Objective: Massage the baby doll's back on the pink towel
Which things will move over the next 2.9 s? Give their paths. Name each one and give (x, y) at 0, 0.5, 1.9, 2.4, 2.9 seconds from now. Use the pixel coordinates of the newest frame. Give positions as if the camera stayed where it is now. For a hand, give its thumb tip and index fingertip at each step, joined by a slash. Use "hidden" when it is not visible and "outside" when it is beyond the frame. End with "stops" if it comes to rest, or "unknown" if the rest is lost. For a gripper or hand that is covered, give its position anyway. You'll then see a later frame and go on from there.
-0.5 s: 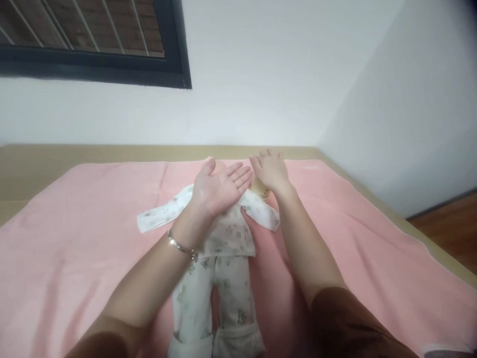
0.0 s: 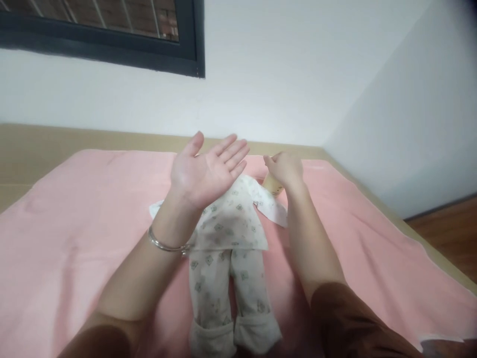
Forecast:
pale yellow lotion pump bottle: (273, 183) (274, 184) hidden (274, 195) hidden
left hand: (204, 137)/(230, 135) (225, 157)/(234, 150) (293, 204)/(300, 155) unknown
right hand: (266, 156)/(267, 170) (268, 155)/(269, 158) unknown

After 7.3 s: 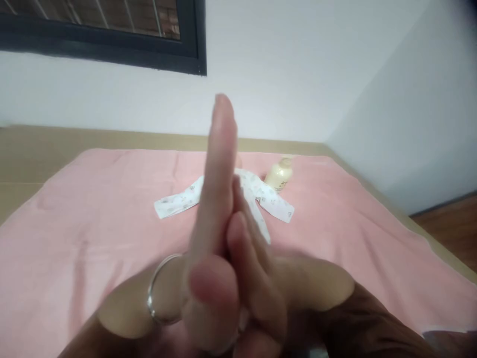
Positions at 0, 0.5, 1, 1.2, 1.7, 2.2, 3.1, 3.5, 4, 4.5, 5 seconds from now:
baby doll in white patterned pajamas: (252, 207) (252, 207) (252, 207) (252, 207) (228, 229) stops

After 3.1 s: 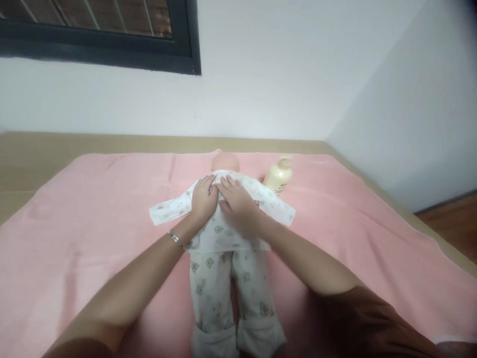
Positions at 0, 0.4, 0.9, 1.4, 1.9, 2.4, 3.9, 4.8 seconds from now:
left hand: (215, 186)/(219, 178) (215, 185)/(219, 177) (214, 186)/(219, 177) (215, 186)/(220, 177) (217, 185)/(219, 177) (221, 186)/(220, 177) (220, 183)/(218, 177) (221, 182)/(223, 188)
right hand: (223, 200)/(217, 185) (225, 194)/(224, 179) (227, 189)/(231, 174) (230, 182)/(231, 170) (226, 186)/(223, 174) (230, 183)/(240, 177) (226, 184)/(233, 173) (227, 190)/(231, 184)

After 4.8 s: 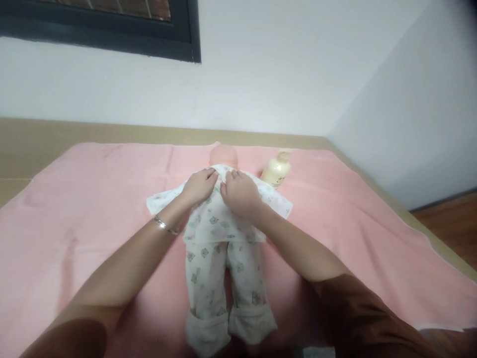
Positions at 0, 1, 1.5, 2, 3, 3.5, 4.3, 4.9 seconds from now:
left hand: (218, 174)/(220, 180) (217, 177)/(222, 178) (217, 178)/(218, 169) (216, 177)/(218, 169) (215, 176)/(219, 169) (215, 178)/(221, 171) (233, 183)/(228, 169) (263, 125)/(277, 130)
right hand: (223, 182)/(228, 176) (222, 188)/(226, 175) (225, 179)/(229, 167) (234, 171)/(235, 161) (223, 180)/(221, 161) (222, 186)/(214, 170) (280, 144)/(265, 122) (284, 134)/(279, 120)

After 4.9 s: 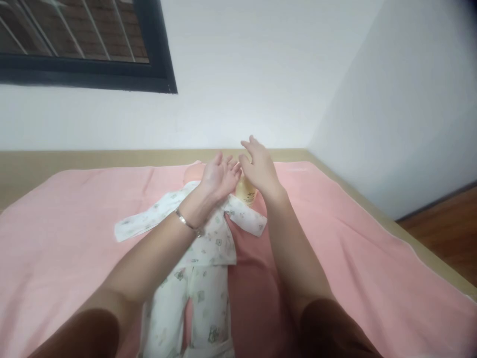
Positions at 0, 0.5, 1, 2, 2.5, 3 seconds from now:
pale yellow lotion pump bottle: (247, 188) (242, 195) (238, 193) stops
left hand: (221, 148)/(240, 150) (213, 159)/(235, 158) (157, 152)/(194, 155) (131, 155)/(156, 141) (168, 173)/(185, 157) (128, 173)/(151, 150)
right hand: (243, 155)/(240, 142) (232, 160)/(237, 166) (235, 166)/(237, 174) (239, 164)/(238, 158) (171, 181)/(158, 152) (103, 235)/(103, 173)

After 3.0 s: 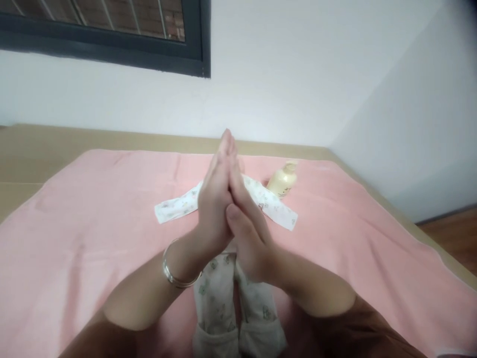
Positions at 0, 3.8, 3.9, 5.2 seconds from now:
baby doll in white patterned pajamas: (227, 261) (227, 261) (227, 261) (232, 237)

